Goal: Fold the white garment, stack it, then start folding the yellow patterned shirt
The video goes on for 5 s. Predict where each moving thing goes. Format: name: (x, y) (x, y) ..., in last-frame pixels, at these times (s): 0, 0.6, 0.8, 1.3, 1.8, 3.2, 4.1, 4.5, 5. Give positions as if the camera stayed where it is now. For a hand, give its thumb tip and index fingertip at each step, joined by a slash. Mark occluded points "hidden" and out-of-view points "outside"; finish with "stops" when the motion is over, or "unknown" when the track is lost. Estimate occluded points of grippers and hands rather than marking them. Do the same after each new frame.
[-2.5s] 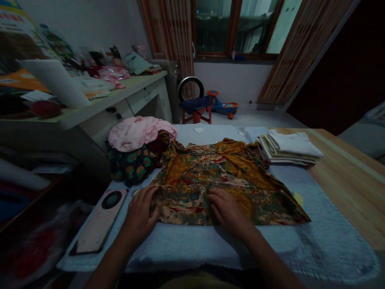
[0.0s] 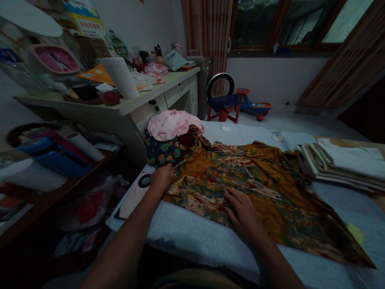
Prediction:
left hand: (174, 170)/(173, 171) (191, 172)/(196, 173) (191, 169)/(196, 168) (180, 183)/(184, 175) (169, 186)/(170, 187) (193, 184)/(195, 185) (195, 184)/(196, 186) (195, 182)/(196, 185) (205, 195)/(212, 192)
right hand: (228, 208)/(223, 195) (228, 208)/(223, 194) (228, 208)/(223, 195) (228, 208)/(224, 195) (228, 208)/(223, 195) (215, 191)/(213, 187) (216, 191)/(214, 193) (217, 191)/(215, 193) (220, 201)/(216, 202)

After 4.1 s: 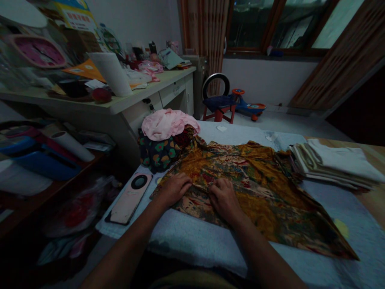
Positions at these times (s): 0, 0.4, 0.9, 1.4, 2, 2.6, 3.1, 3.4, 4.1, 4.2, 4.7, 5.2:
left hand: (190, 184)/(191, 186) (190, 183)/(191, 185) (200, 195)/(207, 192) (201, 198)/(209, 192) (200, 197)/(208, 188) (198, 189)/(200, 190) (197, 189)/(199, 189) (201, 187)/(200, 186) (201, 184)/(201, 184) (202, 184)/(201, 184) (199, 182)/(199, 181) (181, 183)/(180, 180)
right hand: (212, 191)/(209, 193) (213, 191)/(210, 193) (216, 201)/(211, 202) (220, 204)/(217, 200) (237, 203)/(232, 199) (248, 196)/(247, 194) (236, 209)/(232, 198) (235, 207)/(232, 196) (225, 189)/(224, 190) (226, 189)/(225, 190) (227, 188)/(225, 189) (212, 201)/(209, 189)

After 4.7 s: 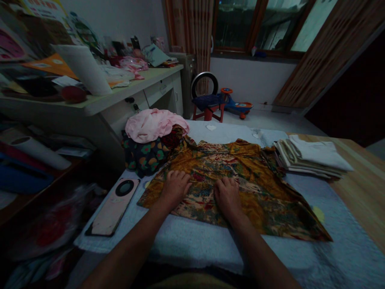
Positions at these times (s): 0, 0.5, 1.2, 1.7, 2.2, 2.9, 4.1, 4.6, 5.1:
left hand: (190, 183)/(189, 182) (171, 185)/(169, 182) (161, 181)/(162, 181) (154, 188)/(151, 185) (157, 180)/(156, 178) (174, 193)/(179, 188) (200, 203)/(208, 191) (212, 213)/(218, 195) (201, 204)/(206, 188)
right hand: (217, 187)/(216, 188) (203, 201)/(199, 189) (203, 200)/(199, 188) (204, 200)/(200, 188) (204, 200)/(199, 188) (204, 200)/(199, 189) (238, 207)/(233, 195) (265, 208)/(264, 195) (275, 207)/(274, 197)

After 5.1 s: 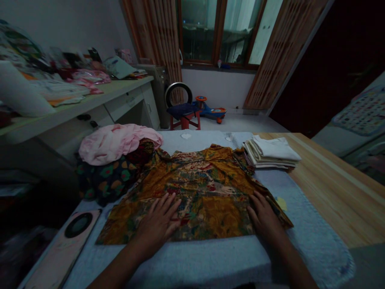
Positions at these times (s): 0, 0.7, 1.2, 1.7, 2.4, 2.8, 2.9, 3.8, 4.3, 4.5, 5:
yellow patterned shirt: (196, 188) (198, 188) (197, 186) (195, 184) (194, 183) (193, 182) (193, 182) (195, 180) stops
left hand: (178, 221)/(182, 202) (185, 193)/(188, 181) (179, 162)/(183, 160) (174, 157)/(174, 158) (179, 150)/(180, 143) (180, 152)/(178, 143) (179, 153)/(179, 144) (177, 148)/(179, 148) (176, 143)/(177, 143) (176, 144)/(178, 143) (183, 148)/(179, 140)
right hand: (249, 206)/(248, 196) (210, 157)/(208, 159) (209, 156)/(209, 157) (209, 156)/(208, 157) (211, 156)/(209, 155) (211, 157)/(210, 156) (213, 154)/(210, 154) (218, 144)/(217, 143) (219, 142)/(217, 141) (219, 143)/(217, 142) (218, 146)/(217, 142)

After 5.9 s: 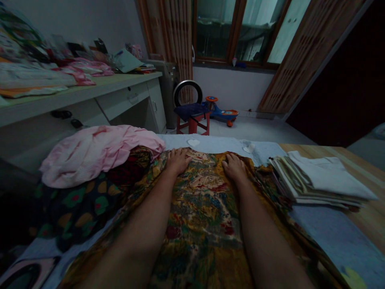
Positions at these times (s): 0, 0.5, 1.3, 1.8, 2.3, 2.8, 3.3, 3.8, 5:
left hand: (191, 158)/(188, 151) (203, 164)/(201, 158) (192, 159)/(189, 152) (206, 165)/(201, 156) (193, 157)/(188, 151) (191, 156)/(189, 151) (192, 157)/(188, 151) (187, 154)/(188, 150) (174, 175)/(172, 167)
right hand: (224, 161)/(226, 155) (223, 161)/(222, 157) (225, 161)/(229, 155) (215, 163)/(215, 159) (225, 161)/(228, 155) (227, 161)/(229, 155) (220, 175)/(220, 169) (226, 179)/(231, 169) (229, 180)/(227, 178)

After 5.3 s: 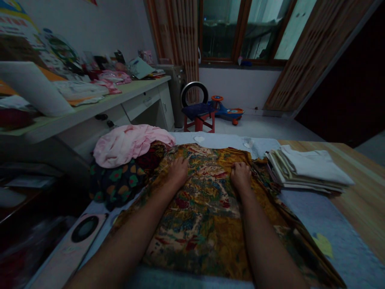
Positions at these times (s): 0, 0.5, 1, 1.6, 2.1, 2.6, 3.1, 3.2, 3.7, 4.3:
left hand: (186, 167)/(188, 163) (182, 168)/(183, 161) (173, 165)/(174, 162) (173, 165)/(174, 164) (194, 169)/(191, 161) (190, 163)/(188, 155) (206, 170)/(203, 163) stops
right hand: (234, 169)/(233, 167) (234, 170)/(233, 168) (234, 169)/(233, 168) (234, 169)/(233, 168) (234, 169)/(233, 168) (234, 169)/(236, 164) (230, 169)/(232, 162) (231, 168)/(235, 162) (227, 179)/(228, 169) (242, 184)/(247, 176)

